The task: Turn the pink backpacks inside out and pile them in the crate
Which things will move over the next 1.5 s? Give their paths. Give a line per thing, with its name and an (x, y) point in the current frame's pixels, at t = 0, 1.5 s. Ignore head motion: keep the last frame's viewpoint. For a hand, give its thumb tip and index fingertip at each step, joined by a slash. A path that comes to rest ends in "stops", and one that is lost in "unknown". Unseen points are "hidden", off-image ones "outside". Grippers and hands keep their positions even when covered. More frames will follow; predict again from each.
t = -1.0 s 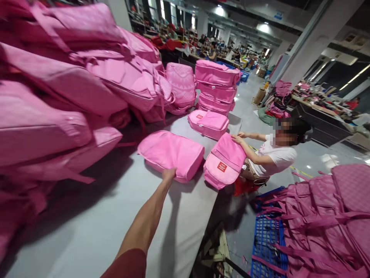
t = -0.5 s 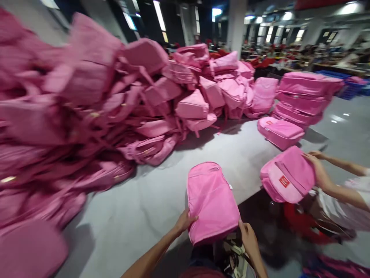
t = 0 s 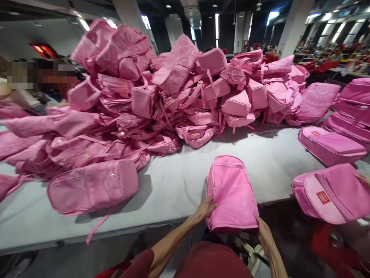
pink backpack: (231, 195) (244, 188)
left hand: (216, 202)/(213, 202) (223, 193)/(226, 187)
right hand: (256, 214)/(254, 203) (271, 194)/(279, 196)

